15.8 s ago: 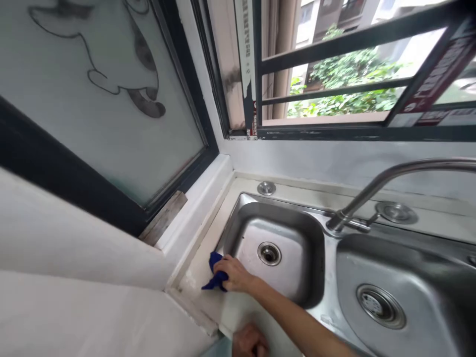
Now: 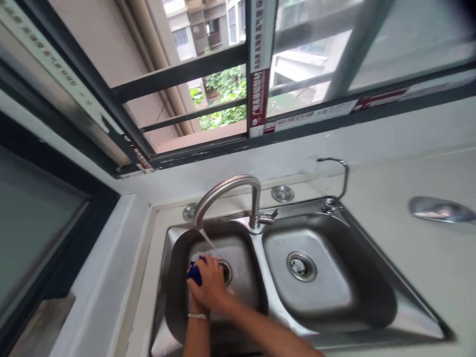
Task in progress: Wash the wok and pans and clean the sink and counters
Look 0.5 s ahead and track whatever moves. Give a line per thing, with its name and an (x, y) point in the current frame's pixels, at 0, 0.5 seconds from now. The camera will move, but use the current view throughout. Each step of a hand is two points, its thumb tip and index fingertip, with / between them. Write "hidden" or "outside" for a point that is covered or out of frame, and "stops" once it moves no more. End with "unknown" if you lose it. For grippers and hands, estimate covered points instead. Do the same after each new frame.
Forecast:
blue cleaning cloth: (196, 272) (213, 285)
right hand: (192, 277)/(195, 267) (211, 294)/(213, 274)

